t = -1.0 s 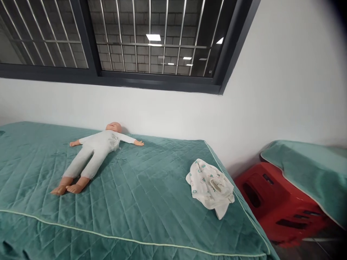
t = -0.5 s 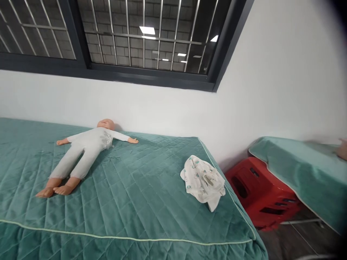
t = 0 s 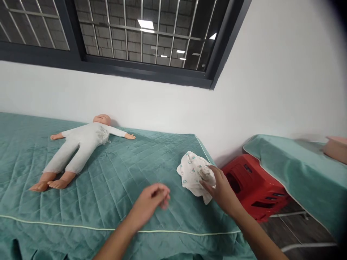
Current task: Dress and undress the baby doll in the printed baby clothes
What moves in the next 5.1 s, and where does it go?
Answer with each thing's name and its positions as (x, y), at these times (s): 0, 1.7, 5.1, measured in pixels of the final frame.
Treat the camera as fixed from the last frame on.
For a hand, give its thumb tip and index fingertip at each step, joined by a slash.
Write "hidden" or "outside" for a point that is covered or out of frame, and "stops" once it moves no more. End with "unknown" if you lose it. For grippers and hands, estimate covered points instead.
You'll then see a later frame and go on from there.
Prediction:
white printed baby shirt: (203, 195) (180, 176) (153, 177)
white printed baby pants: (195, 172) (252, 156) (216, 193)
left hand: (168, 190)/(169, 196) (170, 173)/(168, 168) (134, 166)/(135, 162)
right hand: (202, 180)/(206, 168) (243, 168)/(243, 161) unknown

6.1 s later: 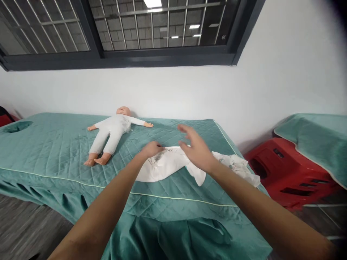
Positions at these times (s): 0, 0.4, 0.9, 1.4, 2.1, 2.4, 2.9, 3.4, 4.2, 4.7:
white printed baby shirt: (171, 162) (169, 153) (165, 134) (175, 167) (169, 166) (172, 156) (174, 145) (174, 146) (172, 143) (169, 144)
left hand: (165, 148)/(163, 150) (165, 131)/(166, 131) (123, 122)/(127, 113) (141, 144)/(140, 138) (160, 149)/(157, 142) (163, 142)/(161, 134) (166, 133)/(163, 126) (166, 133)/(161, 129) (165, 151)/(159, 144) (139, 144)/(137, 140)
right hand: (179, 142)/(178, 129) (177, 132)/(175, 132) (208, 124)/(196, 118) (208, 147)/(204, 149) (175, 150)/(180, 141) (178, 142)/(184, 134) (179, 134)/(184, 128) (178, 135)/(184, 131) (180, 158)/(186, 150) (170, 164)/(173, 153)

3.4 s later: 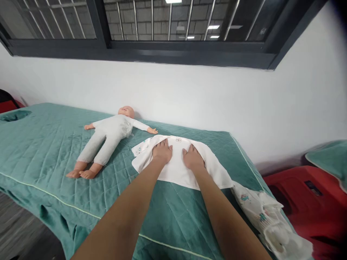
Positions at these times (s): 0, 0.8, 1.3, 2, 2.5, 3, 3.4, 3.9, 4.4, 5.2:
white printed baby shirt: (178, 161) (178, 161) (174, 161) (179, 160) (181, 160) (181, 160) (182, 161) (177, 164) (176, 163) (169, 162)
left hand: (171, 144)/(166, 138) (168, 170)/(161, 158) (137, 157)/(135, 150) (133, 141)/(134, 136) (129, 140)/(132, 134) (130, 138)/(135, 133) (139, 138)/(142, 134) (134, 138)/(135, 135) (137, 139)/(140, 135) (147, 145)/(150, 138)
right hand: (185, 148)/(193, 144) (186, 184)/(194, 172) (173, 194)/(178, 175) (156, 151)/(161, 143) (156, 151)/(160, 143) (157, 150)/(160, 143) (155, 153)/(162, 145) (213, 154)/(217, 156) (211, 160)/(216, 167) (199, 159)/(197, 165)

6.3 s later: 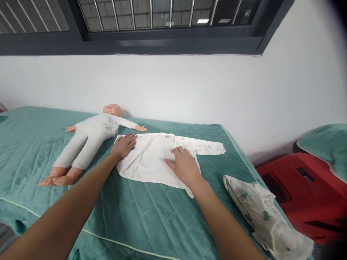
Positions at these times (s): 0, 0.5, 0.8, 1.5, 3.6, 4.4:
baby doll with white cloth body: (98, 127) (98, 127) (98, 127) (98, 127) (173, 144) (173, 149)
white printed baby shirt: (159, 159) (163, 160) (163, 160) (163, 159) (152, 167) (151, 164)
right hand: (168, 157)/(173, 152) (199, 146)/(198, 148) (190, 149)/(190, 145) (174, 154)/(179, 142) (178, 121)/(185, 116) (151, 136)/(153, 132)

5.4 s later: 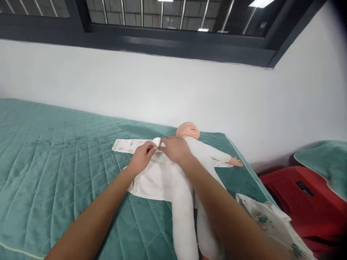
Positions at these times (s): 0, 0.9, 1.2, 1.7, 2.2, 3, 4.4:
baby doll with white cloth body: (194, 159) (183, 155) (176, 153) (174, 156) (177, 160) (175, 158) (168, 148)
white printed baby shirt: (157, 178) (151, 177) (147, 175) (199, 187) (151, 159) (160, 159) (206, 187)
left hand: (155, 145)/(155, 148) (157, 143)/(159, 145) (163, 133)/(166, 136) (165, 145)/(164, 144) (180, 148)/(180, 148) (161, 172)/(166, 168) (204, 150)/(207, 147)
right hand: (161, 145)/(163, 143) (200, 146)/(203, 142) (193, 149)/(194, 142) (188, 154)/(188, 143) (187, 154)/(187, 143) (188, 152)/(188, 143) (200, 161)/(190, 153)

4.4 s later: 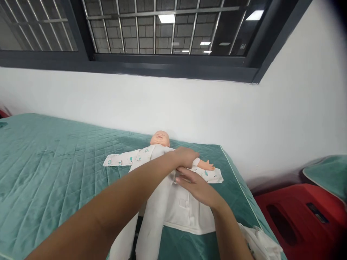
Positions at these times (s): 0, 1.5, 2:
left hand: (190, 164)/(195, 160) (189, 171)/(187, 165) (188, 173)/(187, 165)

